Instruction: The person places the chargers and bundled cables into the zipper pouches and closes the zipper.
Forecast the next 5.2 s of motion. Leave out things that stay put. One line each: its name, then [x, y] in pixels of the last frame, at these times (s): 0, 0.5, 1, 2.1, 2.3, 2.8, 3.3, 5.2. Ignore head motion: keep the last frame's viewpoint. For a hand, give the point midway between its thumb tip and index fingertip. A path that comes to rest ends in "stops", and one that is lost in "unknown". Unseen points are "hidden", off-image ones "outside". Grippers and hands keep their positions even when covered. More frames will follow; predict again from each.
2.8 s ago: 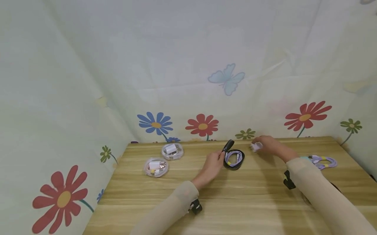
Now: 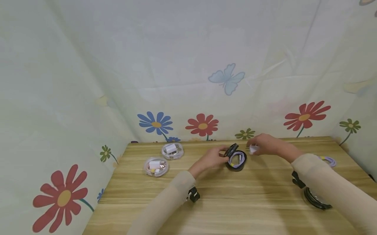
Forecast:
white charger: [253, 149] [252, 152] [250, 152] [244, 151] [243, 152] [242, 156] [239, 158] hidden
left hand: [225, 151] [231, 149] [230, 148] [230, 147] [230, 147] [230, 147] [230, 147] [242, 153]
right hand: [244, 150] [243, 153] [242, 152] [236, 149] [236, 149] [235, 153] [233, 151] [251, 153]

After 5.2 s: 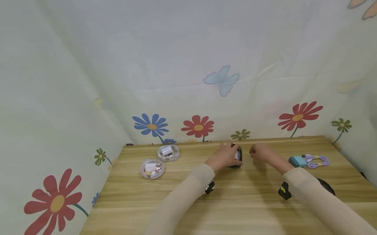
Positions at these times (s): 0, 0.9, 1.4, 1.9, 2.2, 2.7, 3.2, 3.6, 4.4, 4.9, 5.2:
left hand: [237, 154] [229, 157] [230, 160] [226, 163] [226, 158] [227, 156] [228, 156] [227, 158] stops

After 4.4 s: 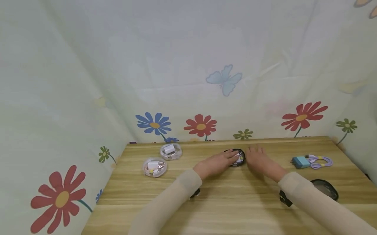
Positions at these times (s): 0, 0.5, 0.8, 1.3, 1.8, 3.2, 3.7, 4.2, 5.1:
black zipper pouch with clear lid: [237, 157] [237, 158] [237, 157] [238, 158] [236, 164] [229, 165] [231, 164] [230, 165] [228, 166]
left hand: [230, 159] [230, 159] [230, 159] [230, 160] [228, 166] [226, 168] [230, 167] [229, 168] [222, 173]
right hand: [244, 154] [242, 157] [242, 157] [242, 155] [238, 155] [236, 165] [235, 167] [236, 165] [236, 159]

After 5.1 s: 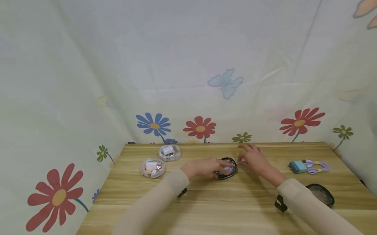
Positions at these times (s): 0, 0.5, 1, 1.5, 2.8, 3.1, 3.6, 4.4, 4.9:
black zipper pouch with clear lid: [226, 168] [226, 169] [223, 169] [225, 171] [223, 169] [223, 170] [224, 169] [223, 163] [219, 159]
left hand: [221, 175] [219, 174] [211, 161] [219, 167] [223, 172] [223, 172] [222, 172] [219, 167] [212, 161]
right hand: [234, 162] [232, 161] [234, 167] [232, 176] [229, 176] [229, 172] [228, 172] [234, 170] [235, 177]

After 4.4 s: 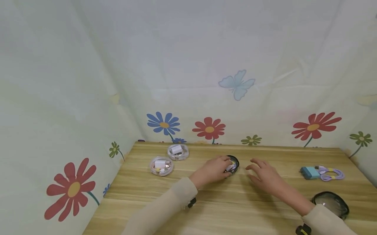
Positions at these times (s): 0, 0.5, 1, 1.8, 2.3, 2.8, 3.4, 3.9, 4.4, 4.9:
black zipper pouch with clear lid: [231, 165] [227, 161] [227, 161] [221, 156] [224, 160] stops
black zipper pouch with clear lid: [330, 206] [330, 206] [330, 206] [330, 206] [330, 206] [330, 205] [328, 204] [312, 196] [298, 186] [295, 178]
left hand: [227, 168] [220, 162] [220, 163] [233, 164] [273, 187] [308, 207] [314, 211] [297, 196] [285, 180] [291, 181]
right hand: [242, 172] [243, 179] [244, 181] [265, 182] [291, 175] [316, 177] [324, 178] [320, 178] [322, 181] [327, 179]

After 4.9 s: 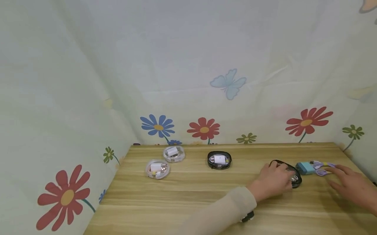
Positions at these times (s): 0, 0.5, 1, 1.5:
black zipper pouch with clear lid: [289, 174] [283, 178] [282, 176] [281, 175]
left hand: [287, 177] [281, 184] [283, 176] [280, 176]

